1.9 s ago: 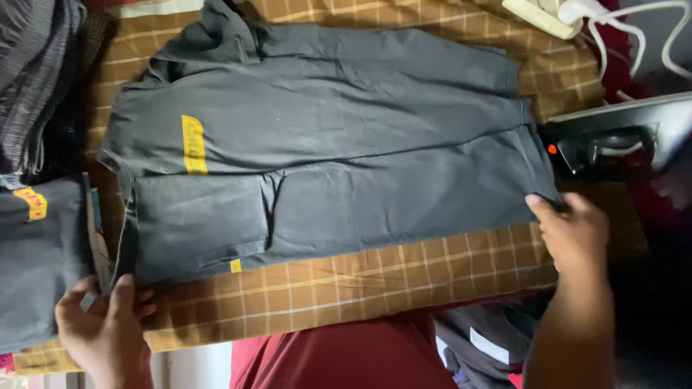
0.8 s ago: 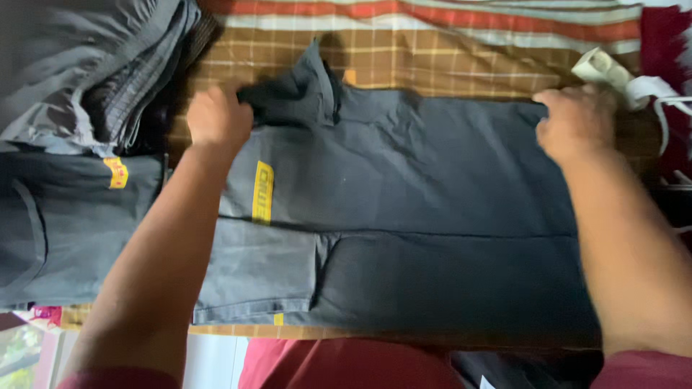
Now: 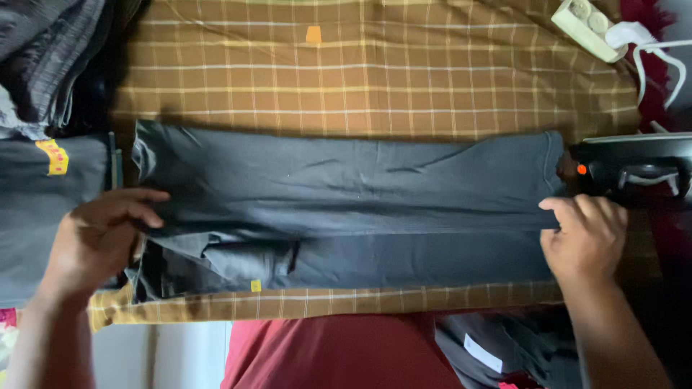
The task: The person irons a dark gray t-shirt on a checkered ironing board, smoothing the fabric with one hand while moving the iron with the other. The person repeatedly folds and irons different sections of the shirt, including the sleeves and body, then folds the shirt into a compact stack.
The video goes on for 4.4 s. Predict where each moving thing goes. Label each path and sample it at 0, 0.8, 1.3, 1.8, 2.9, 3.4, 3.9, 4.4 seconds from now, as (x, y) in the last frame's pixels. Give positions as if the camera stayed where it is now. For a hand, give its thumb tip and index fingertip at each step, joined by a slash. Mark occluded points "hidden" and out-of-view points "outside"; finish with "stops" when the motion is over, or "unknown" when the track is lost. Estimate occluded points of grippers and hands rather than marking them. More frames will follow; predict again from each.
dark gray t-shirt: (351, 211) (395, 230) (339, 220) (352, 210) (359, 199) (352, 199) (334, 194) (335, 201)
left hand: (130, 228)/(157, 228) (163, 151)/(149, 106) (153, 139)/(122, 105) (158, 153)/(84, 109) (150, 158)/(94, 121) (184, 263)/(183, 265) (152, 157)/(154, 125) (210, 180)/(177, 131)
right hand: (560, 231)/(544, 207) (574, 251)/(579, 224) (495, 179)/(506, 153) (513, 139)/(523, 141) (493, 147)/(510, 117) unknown

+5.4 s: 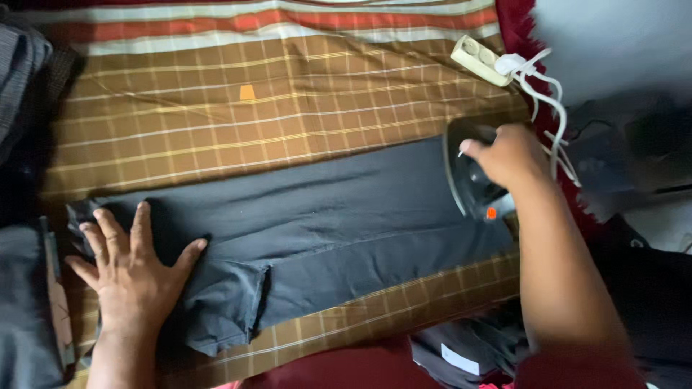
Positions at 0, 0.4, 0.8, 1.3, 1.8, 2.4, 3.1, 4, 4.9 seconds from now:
black clothes iron with white cord: (481, 171) (469, 172) (451, 169) (420, 184) (361, 201) (316, 220) (103, 215) (131, 233) (420, 203)
left hand: (204, 247)/(141, 206) (202, 245)/(133, 208) (217, 244)/(155, 201) (213, 241)/(147, 199) (203, 246)/(122, 203) (208, 252)/(112, 211) (198, 273)/(109, 249) outside (221, 235)/(160, 189)
right hand: (463, 146)/(496, 145) (448, 145)/(487, 133) (430, 144)/(461, 147) (397, 168)/(436, 174) (346, 207)/(367, 187) (303, 236)/(336, 217) (78, 209)/(99, 188) (99, 257)/(131, 221) (403, 186)/(426, 173)

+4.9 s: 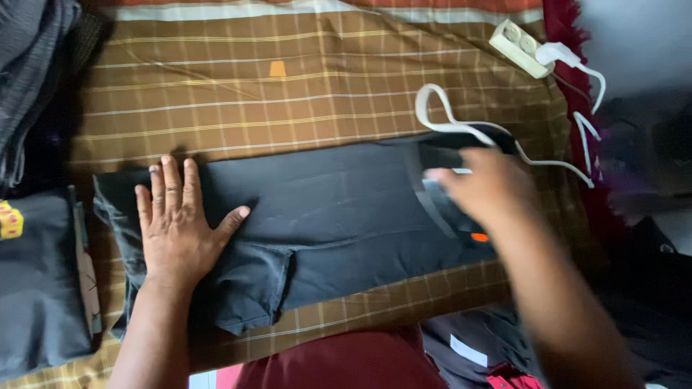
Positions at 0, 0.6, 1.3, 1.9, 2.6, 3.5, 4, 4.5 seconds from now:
dark gray t-shirt: (319, 227) (319, 227) (319, 227) (319, 227) (319, 227) (321, 234) (336, 226) (326, 226)
black clothes iron with white cord: (454, 192) (438, 159) (518, 162) (500, 158) (409, 182) (379, 192) stops
left hand: (248, 213)/(188, 163) (340, 226)/(308, 163) (340, 229)/(309, 162) (338, 227)/(307, 164) (237, 217)/(173, 169) (125, 218)/(153, 194) (147, 227)/(127, 190) (133, 257)/(116, 220)
right hand: (437, 174)/(460, 162) (417, 140)/(447, 129) (502, 135)/(527, 144) (482, 130)/(506, 149) (390, 176)/(437, 172) (247, 277)/(243, 277) (262, 188)/(259, 172) (208, 235)/(197, 185)

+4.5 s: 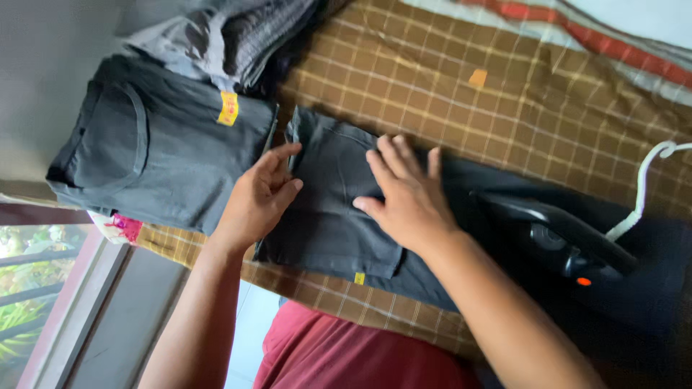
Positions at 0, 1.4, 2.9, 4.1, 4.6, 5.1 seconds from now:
black clothes iron with white cord: (554, 236) (352, 179) (347, 216) (484, 222) (469, 203) (431, 217)
left hand: (296, 185)/(297, 150) (289, 197)/(266, 154) (290, 202)/(267, 158) (362, 220)/(323, 170) (389, 203)/(359, 156) (365, 199)/(352, 153)
right hand: (363, 197)/(375, 151) (332, 157)/(351, 138) (315, 205)/(325, 191) (466, 207)/(482, 185) (454, 179)/(468, 167) (402, 148)/(407, 154)

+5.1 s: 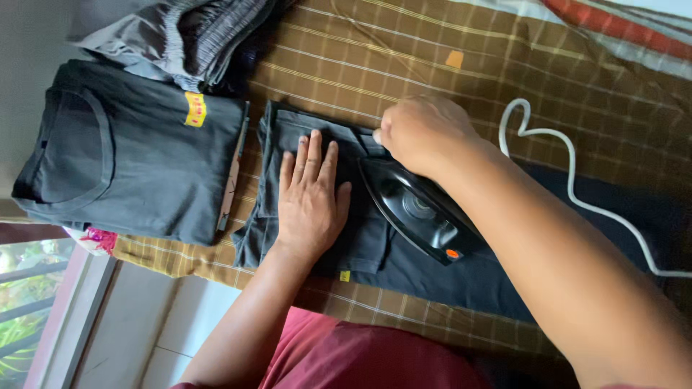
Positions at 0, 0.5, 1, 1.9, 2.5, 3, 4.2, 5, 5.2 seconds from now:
black clothes iron with white cord: (416, 209) (416, 209) (405, 197) (397, 176) (324, 150) (375, 192) (676, 209) outside outside
left hand: (349, 192)/(333, 146) (351, 191)/(332, 141) (369, 213)/(324, 140) (364, 219)/(299, 142) (346, 227)/(291, 162) (340, 230)/(286, 166) (472, 279)/(493, 219) (471, 288)/(503, 234) (475, 289)/(503, 233)
right hand: (382, 138)/(389, 144) (389, 137)/(396, 137) (381, 175)/(394, 148) (372, 152)/(394, 123) (297, 148)/(293, 117) (354, 179)/(349, 154) (674, 177)/outside outside (647, 287)/(675, 298)

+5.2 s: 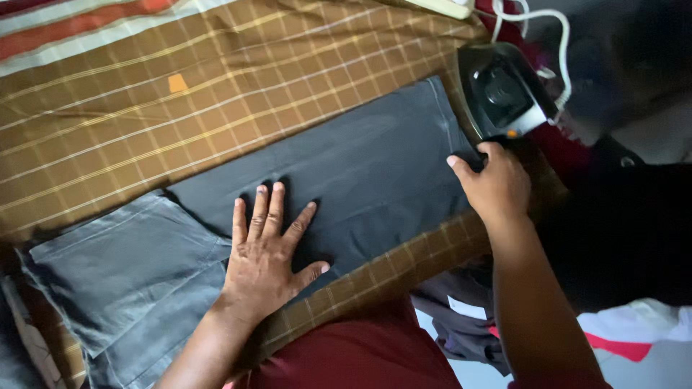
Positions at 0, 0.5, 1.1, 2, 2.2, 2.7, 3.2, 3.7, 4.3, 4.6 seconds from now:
dark gray t-shirt: (265, 232) (251, 241) (252, 238) (250, 238) (250, 237) (244, 233) stops
black clothes iron with white cord: (501, 92) (501, 92) (501, 92) (501, 92) (501, 92) (497, 91) (431, 180) (407, 148) (407, 162) (402, 169)
left hand: (328, 266)/(314, 206) (332, 203)/(328, 175) (372, 108)/(351, 105) (403, 158)/(404, 118) (403, 157)/(388, 104) (410, 215)/(389, 149) (401, 236)/(362, 154) (391, 213)/(357, 150) (345, 128)/(336, 113) (357, 103)/(349, 94)
right hand: (453, 160)/(478, 153) (408, 198)/(410, 185) (411, 194)/(419, 189) (382, 207)/(397, 174) (379, 214)/(398, 173) (498, 81)/(524, 50) (440, 152)/(437, 114) (400, 126)/(407, 97) (405, 136)/(411, 107) (401, 150)/(402, 119)

